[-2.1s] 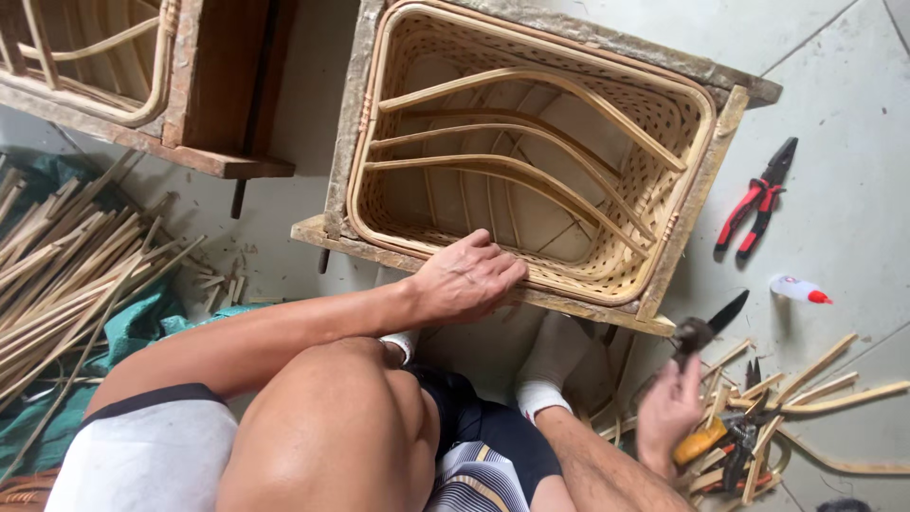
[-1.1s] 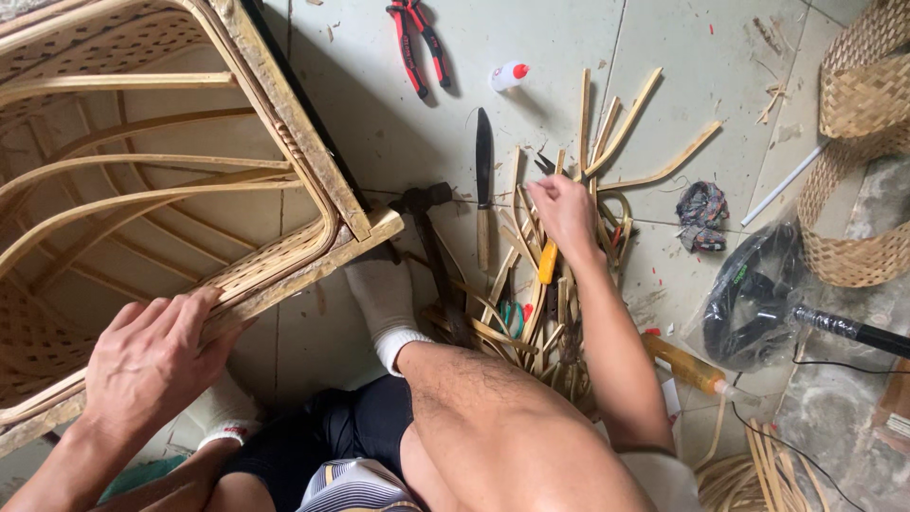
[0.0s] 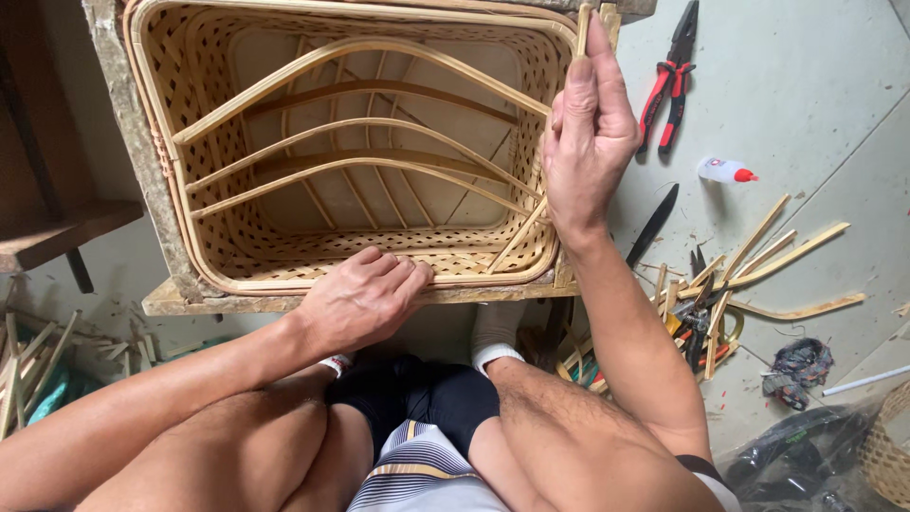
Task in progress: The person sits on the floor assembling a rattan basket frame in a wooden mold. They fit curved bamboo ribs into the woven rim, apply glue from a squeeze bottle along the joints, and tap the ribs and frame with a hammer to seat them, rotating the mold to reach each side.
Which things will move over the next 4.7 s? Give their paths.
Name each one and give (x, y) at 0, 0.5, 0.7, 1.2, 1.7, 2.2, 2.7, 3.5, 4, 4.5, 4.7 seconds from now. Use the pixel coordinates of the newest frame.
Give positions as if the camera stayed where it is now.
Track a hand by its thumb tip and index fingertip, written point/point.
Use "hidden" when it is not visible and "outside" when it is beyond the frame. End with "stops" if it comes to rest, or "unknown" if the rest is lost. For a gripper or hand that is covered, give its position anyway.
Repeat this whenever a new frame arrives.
curved bamboo rib: (552, 182) (547, 168) (543, 167) (549, 173) (541, 182) (529, 167) stops
left hand: (411, 297)/(417, 269) (417, 306)/(422, 264) (458, 180)/(458, 134) (522, 28)/outside (485, 39)/outside (397, 168)/(398, 71) (313, 313)/(342, 260) (313, 308)/(334, 255) (300, 310)/(330, 260) (320, 320)/(346, 269) (341, 320)/(357, 267)
right hand: (578, 72)/(591, 30) (549, 74)/(560, 19) (529, 65)/(542, 15) (529, 78)/(534, 36) (509, 64)/(515, 11) (739, 230)/(757, 225) (678, 260)/(680, 266) (682, 344)/(722, 345) (566, 348)/(576, 348) (593, 374)/(597, 369) (702, 348)/(706, 324)

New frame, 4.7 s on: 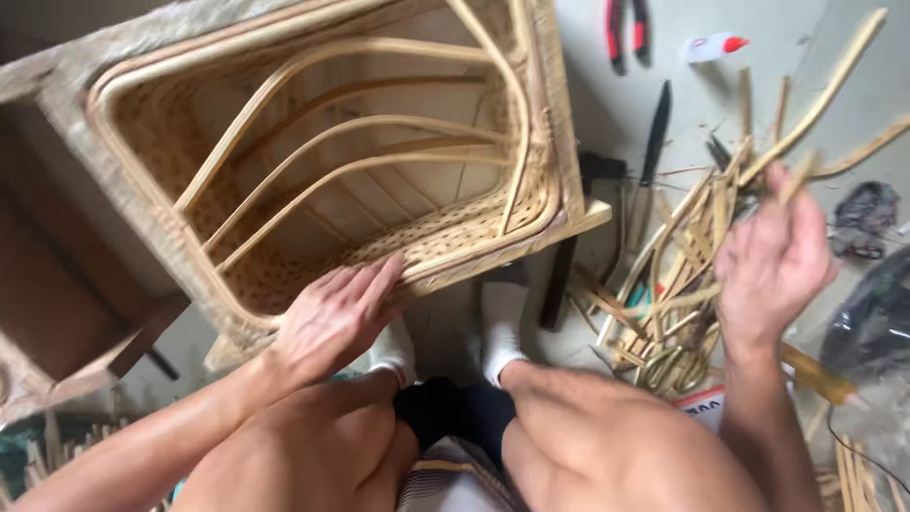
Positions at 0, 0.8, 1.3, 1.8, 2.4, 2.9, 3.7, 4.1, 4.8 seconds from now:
curved bamboo rib: (732, 263) (457, 123) (467, 146) (447, 139) (454, 187) (439, 139) stops
curved bamboo rib: hidden hidden hidden hidden hidden (607, 299) (464, 135) (391, 161) (387, 189)
left hand: (397, 314)/(393, 260) (406, 293)/(401, 256) (412, 304)/(404, 262) (336, 43)/outside (329, 74)/(365, 22) (360, 341)/(356, 266) (375, 315)/(366, 277) (375, 316)/(370, 276) (288, 96)/(308, 23)
right hand: (764, 216)/(760, 192) (435, 33)/outside (456, 50)/outside (406, 56)/(392, 7) (380, 99)/(373, 47) (615, 259)/(621, 259) (466, 89)/(462, 34) (374, 96)/(360, 47) (328, 109)/(313, 67)

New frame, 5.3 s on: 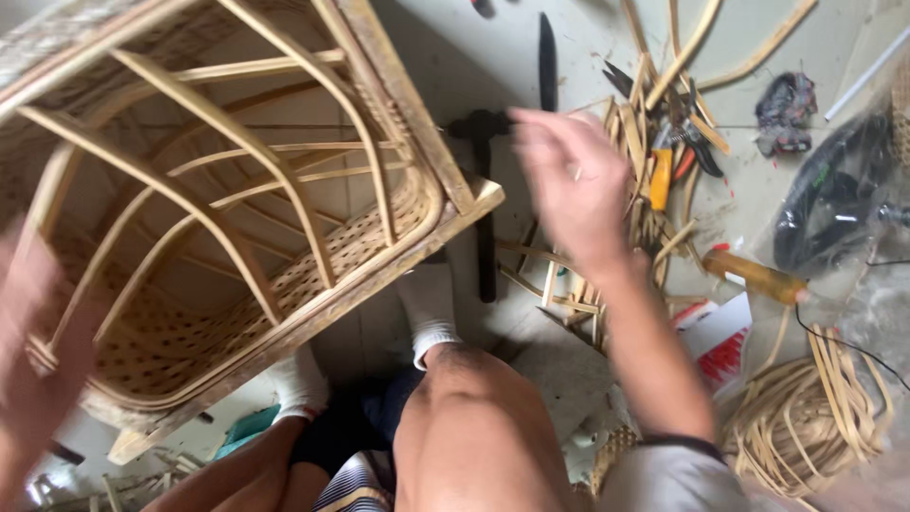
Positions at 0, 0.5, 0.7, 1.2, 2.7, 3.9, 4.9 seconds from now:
dark hammer: (483, 178) (483, 178) (483, 178) (483, 178) (483, 178) (483, 178) (460, 306)
curved bamboo rib: hidden hidden hidden (582, 159) (169, 209) (106, 206) (106, 206)
left hand: (138, 317)/(89, 263) (226, 391)/(203, 350) (241, 385)/(213, 346) (254, 373)/(225, 339) (263, 360)/(224, 327) (176, 344)/(141, 318) (234, 371)/(238, 330)
right hand: (533, 136)/(522, 121) (580, 204)/(578, 200) (613, 154)/(614, 129) (555, 131)/(546, 137) (60, 160)/outside (598, 44)/(588, 20) (469, 286)/(435, 264)

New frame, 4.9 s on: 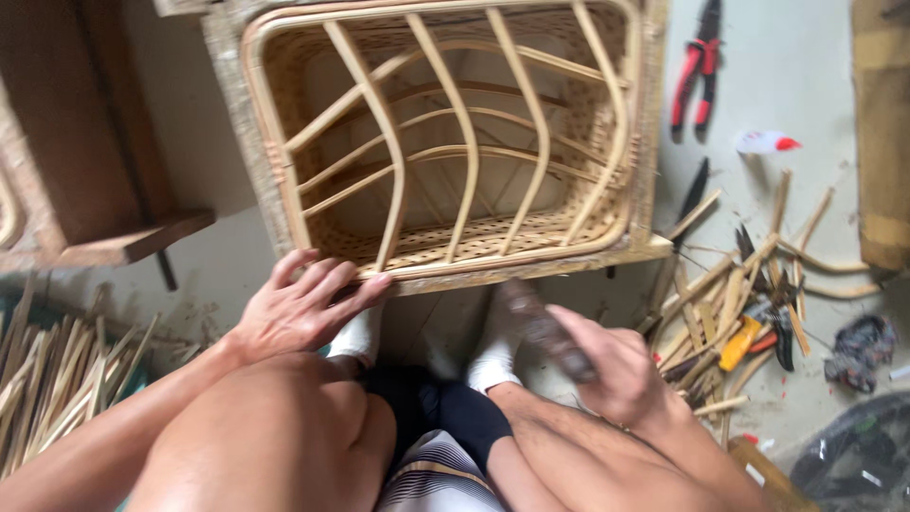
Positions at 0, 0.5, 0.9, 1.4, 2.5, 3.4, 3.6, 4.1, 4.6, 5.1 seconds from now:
dark hammer: (576, 356) (588, 315) (604, 323) (512, 326) (353, 155) (390, 215) (456, 98) (416, 61) (489, 61) (629, 54)
left hand: (348, 299)/(386, 270) (350, 292)/(380, 266) (369, 294)/(365, 256) (299, 230)/(270, 178) (236, 211)/(271, 182) (238, 188)/(236, 153) (268, 128)/(205, 70) (305, 128)/(205, 57) outside outside
right hand: (572, 344)/(570, 310) (565, 317)/(574, 276) (585, 317)/(595, 281) (510, 328)/(489, 283) (289, 161)/(259, 95) (344, 219)/(321, 169) (373, 64)/(355, 28) (329, 17)/outside (415, 7)/outside outside

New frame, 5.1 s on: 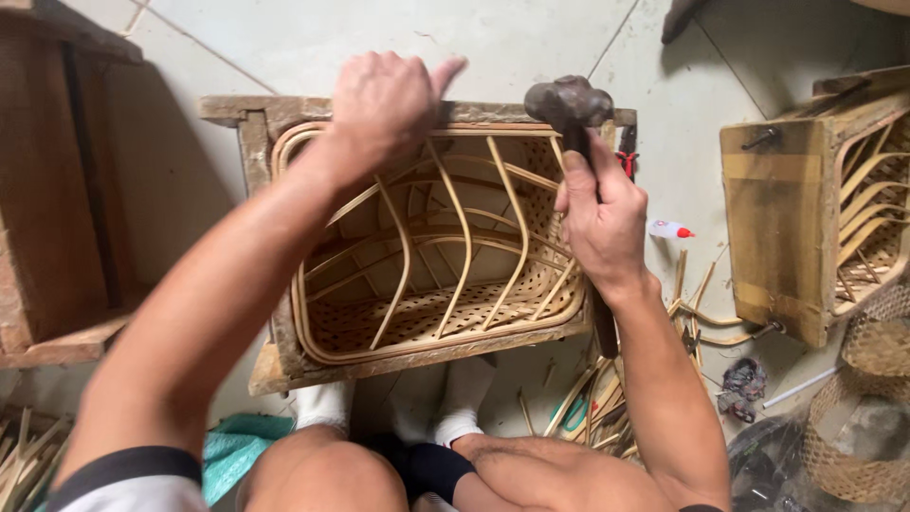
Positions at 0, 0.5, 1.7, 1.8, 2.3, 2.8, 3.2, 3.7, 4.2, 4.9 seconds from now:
dark hammer: (586, 192) (634, 213) (657, 302) (651, 294) (643, 332) (591, 395) (596, 384) (536, 373) (528, 372) (525, 376)
left hand: (456, 56)/(402, 114) (461, 66)/(406, 124) (339, 383)/(384, 356) (342, 378)/(385, 356) (334, 390)/(372, 355) (351, 389)/(366, 352) (360, 366)/(369, 335) (251, 196)/(223, 164) (265, 187)/(249, 176) (268, 170)/(249, 164)
right hand: (567, 163)/(569, 128) (619, 154)/(603, 143) (622, 271)/(627, 241) (622, 266)/(621, 242) (620, 303)/(612, 290) (567, 387)/(572, 370) (576, 380)/(569, 380) (525, 373)/(539, 364) (523, 370)/(530, 356) (659, 207)/(677, 211)

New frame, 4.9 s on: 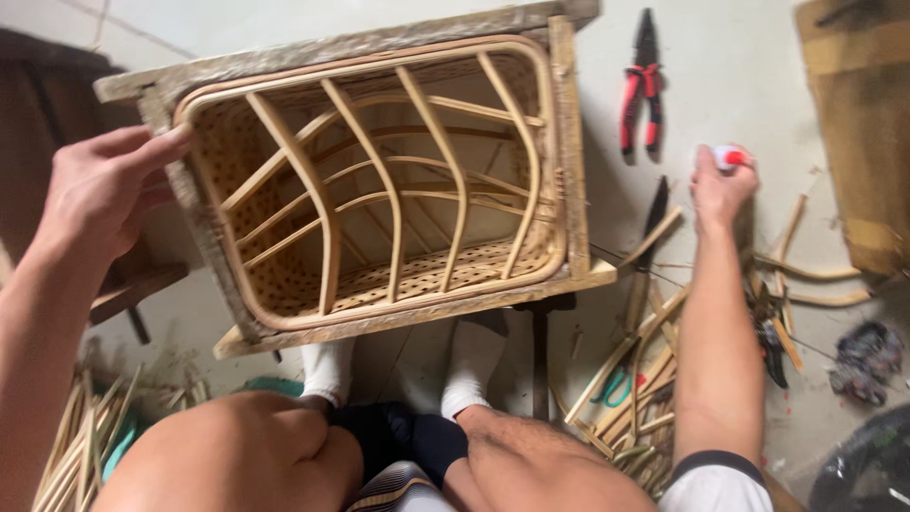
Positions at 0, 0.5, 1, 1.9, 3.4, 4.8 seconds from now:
glue bottle with red cap: (728, 158) (694, 82) (361, 82) (322, 74) (503, 53) (609, 48)
left hand: (181, 136)/(176, 135) (169, 124)/(169, 104) (257, 98)/(188, 29) (245, 93)/(139, 29) (228, 108)/(145, 47) (214, 133)/(154, 80)
right hand: (703, 122)/(735, 125) (657, 108)/(666, 84) (355, 113)/(323, 40) (320, 96)/(279, 39) (490, 80)/(484, 19) (603, 59)/(612, 13)

